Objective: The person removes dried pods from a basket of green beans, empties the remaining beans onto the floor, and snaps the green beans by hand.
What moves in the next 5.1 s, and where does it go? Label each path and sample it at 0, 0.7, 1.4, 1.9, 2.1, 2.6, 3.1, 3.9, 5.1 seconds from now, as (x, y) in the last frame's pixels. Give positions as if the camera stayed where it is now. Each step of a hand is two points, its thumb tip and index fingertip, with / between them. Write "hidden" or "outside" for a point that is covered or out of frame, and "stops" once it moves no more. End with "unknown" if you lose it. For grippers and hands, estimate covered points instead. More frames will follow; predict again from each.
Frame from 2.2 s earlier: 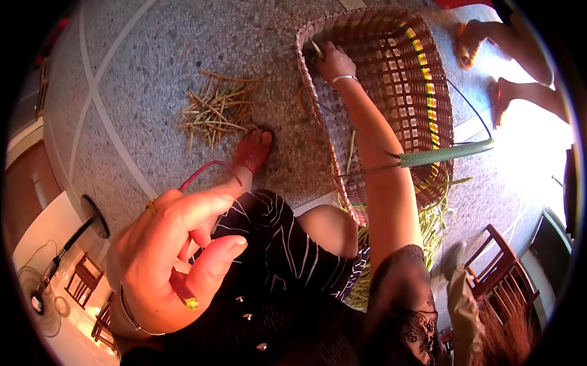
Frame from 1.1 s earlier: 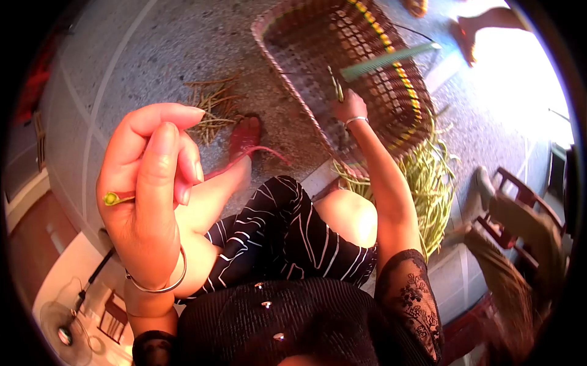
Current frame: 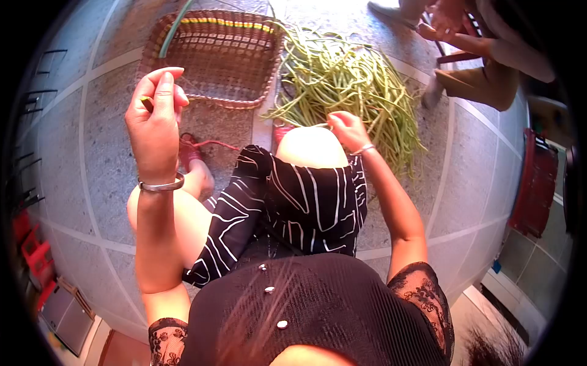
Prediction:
woven basket with green handle: (216, 59) (177, 64) (167, 69) stops
reddish-purple long bean: (191, 143) (186, 127) (296, 139) (306, 50) (303, 45) (311, 70) (314, 104) (318, 123) (262, 46)
single long green bean: hidden hidden hidden hidden (390, 95) (413, 88) (316, 48) (326, 86) (287, 72)
left hand: (170, 75)/(182, 71) (160, 78)/(170, 70) (323, 39)/(324, 43) (318, 39)/(325, 48) (317, 36)/(327, 46) (331, 68)/(336, 76) (306, 42)/(318, 44) (328, 57)/(340, 62) (292, 33)/(309, 31)
right hand: (332, 116)/(329, 115) (235, 88)/(234, 85) (390, 169)/(385, 165) (385, 105)/(387, 102) (385, 107)/(385, 103) (427, 113)/(424, 111) (372, 117)/(367, 111) (361, 43)/(351, 44) (336, 64)/(331, 56)

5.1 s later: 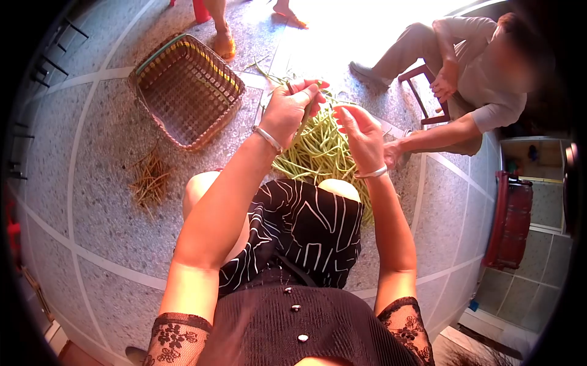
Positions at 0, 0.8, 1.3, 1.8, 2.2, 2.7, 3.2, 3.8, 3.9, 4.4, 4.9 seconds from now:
reddish-purple long bean: (293, 91) (285, 119) (269, 110) (274, 113) (238, 135) (294, 175) (321, 117) (322, 120) (321, 120) (312, 114) (311, 107)
single long green bean: (306, 114) (294, 120) (301, 117) (313, 126) (321, 157) (342, 127) (337, 120) (330, 114) (327, 113) (315, 103) (314, 96)
left hand: (316, 87)/(327, 87) (281, 61)/(297, 71) (217, 62)/(241, 64) (216, 62)/(236, 66) (320, 97)/(325, 98) (337, 127)/(331, 131) (334, 124)/(324, 125) (329, 123)/(320, 122) (326, 123)/(317, 122) (315, 112)/(307, 108) (318, 103)/(312, 103)
right hand: (340, 113)/(337, 107) (295, 117)/(299, 96) (352, 156)/(345, 157) (371, 167)/(363, 164) (369, 157)/(358, 151) (362, 140)/(357, 131) (354, 135)/(350, 126) (350, 129)/(341, 121) (349, 128)/(340, 124) (330, 156)/(330, 154) (330, 145)/(333, 146)

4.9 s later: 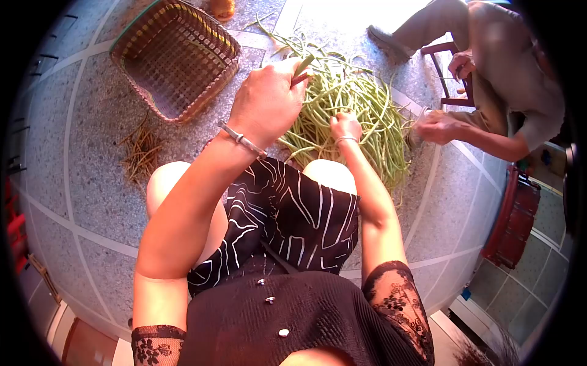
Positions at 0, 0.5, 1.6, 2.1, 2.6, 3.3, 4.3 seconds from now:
reddish-purple long bean: (299, 80) (297, 83) (276, 125) (276, 123) (273, 82) (290, 84) (273, 75)
single long green bean: (304, 65) (303, 74) (256, 57) (263, 58) (276, 60) (297, 69) (270, 61)
pair of long green beans: (341, 108) (390, 128) (337, 155) (338, 119) (250, 55) (274, 57) (284, 71)
left hand: (307, 75)/(301, 74) (316, 87)/(314, 99) (286, 55)/(305, 54) (298, 73)/(316, 65) (310, 87)/(313, 93) (317, 96)/(318, 97) (298, 70)/(301, 73)
right hand: (333, 117)/(337, 118) (400, 116)/(391, 114) (378, 163)/(365, 160) (362, 150)/(350, 167) (323, 90)/(302, 68) (336, 88)/(339, 87) (301, 88)/(302, 94)

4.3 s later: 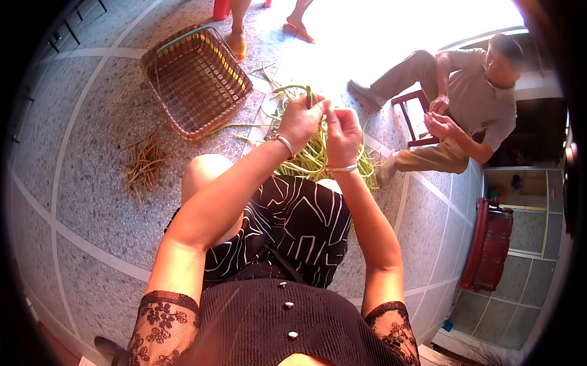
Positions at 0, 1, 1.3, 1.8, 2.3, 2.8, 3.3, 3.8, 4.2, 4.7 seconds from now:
reddish-purple long bean: (309, 102) (306, 133) (304, 133) (302, 139) (296, 90) (320, 113) (312, 108) (296, 131) (295, 131) (287, 143)
single long green bean: (309, 93) (302, 91) (301, 89) (312, 94) (296, 82) (325, 106) (316, 100) (295, 85) (309, 86) (316, 94)
pair of long green beans: (318, 101) (326, 120) (328, 128) (339, 116) (335, 141) (335, 128) (344, 119) (328, 114) (320, 117) (313, 134)
left hand: (326, 101)/(327, 104) (323, 98)/(328, 98) (324, 98)/(329, 99) (331, 109)/(329, 110) (320, 92)/(323, 99) (335, 123)/(329, 134) (325, 109)/(324, 120) (319, 85)/(320, 97) (326, 100)/(331, 109) (334, 109)/(335, 112)
right hand: (329, 112)/(329, 116) (332, 117)/(325, 111) (334, 119)/(326, 115) (333, 120)/(328, 117) (346, 113)/(339, 111) (345, 114)/(341, 112) (337, 118)/(337, 118) (317, 134)/(321, 133) (337, 130)/(335, 112) (348, 110)/(342, 104)

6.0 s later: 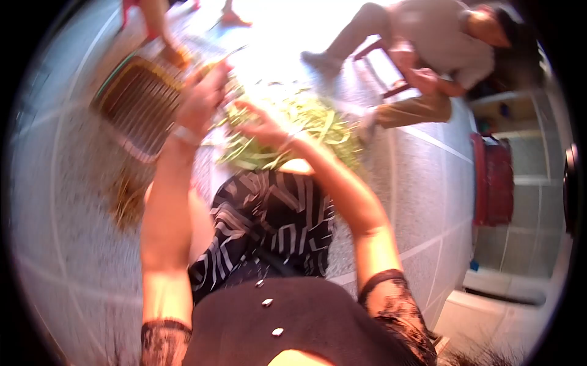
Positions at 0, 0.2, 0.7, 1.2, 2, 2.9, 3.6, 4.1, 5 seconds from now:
reddish-purple long bean: (225, 120) (224, 116) (217, 108) (253, 113) (240, 132) (221, 121) (190, 104) (177, 97) (150, 111)
single long green bean: (221, 99) (219, 102) (219, 97) (254, 116) (252, 123) (215, 102) (179, 96) (165, 94) (147, 121)
pair of long green beans: (220, 91) (230, 95) (225, 89) (257, 110) (256, 121) (223, 105) (141, 103) (172, 96) (153, 129)
left hand: (226, 64)/(233, 68) (219, 60)/(225, 67) (215, 57)/(220, 66) (222, 60)/(227, 61) (271, 98)/(272, 110) (211, 58)/(217, 62) (182, 48)/(186, 46) (148, 84)/(151, 82) (248, 174)/(254, 168)
right hand: (238, 130)/(236, 104) (237, 123)/(224, 102) (217, 118)/(214, 107) (268, 76)/(255, 80) (287, 67)/(276, 67) (259, 116)/(252, 113) (251, 119)/(250, 113) (255, 120)/(253, 113) (343, 120)/(340, 122)

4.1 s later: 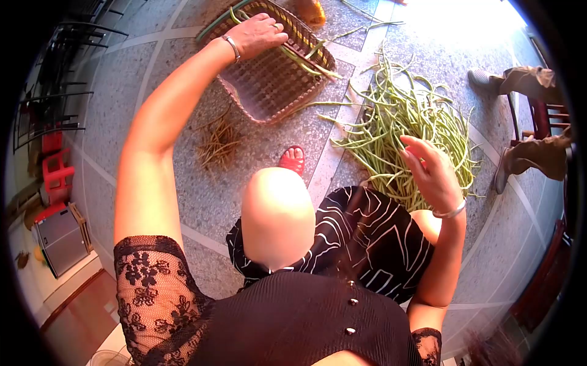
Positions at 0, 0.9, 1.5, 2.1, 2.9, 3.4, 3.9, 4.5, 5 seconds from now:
reddish-purple long bean: (307, 62) (269, 62) stops
single long green bean: (293, 57) (263, 74) stops
pair of long green beans: (303, 62) (269, 85) stops
bunch of long green beans: hidden hidden hidden (450, 191) (484, 207) (512, 220) (488, 212) (469, 175) (482, 199)
left hand: (272, 41)/(275, 39) (372, 235)/(383, 231) (331, 315)/(334, 308) (361, 293)/(357, 285) (458, 179)/(453, 185) (470, 200)/(466, 201) (479, 176)/(489, 169) (487, 175)/(492, 185) (485, 208)/(487, 194)
right hand: (405, 155)/(405, 141) (484, 191)/(480, 188) (478, 201)/(474, 199) (442, 199)/(453, 195) (482, 214)/(483, 206) (510, 224)/(504, 220) (484, 234)/(480, 220) (481, 224)/(484, 206) (529, 196)/(534, 171)

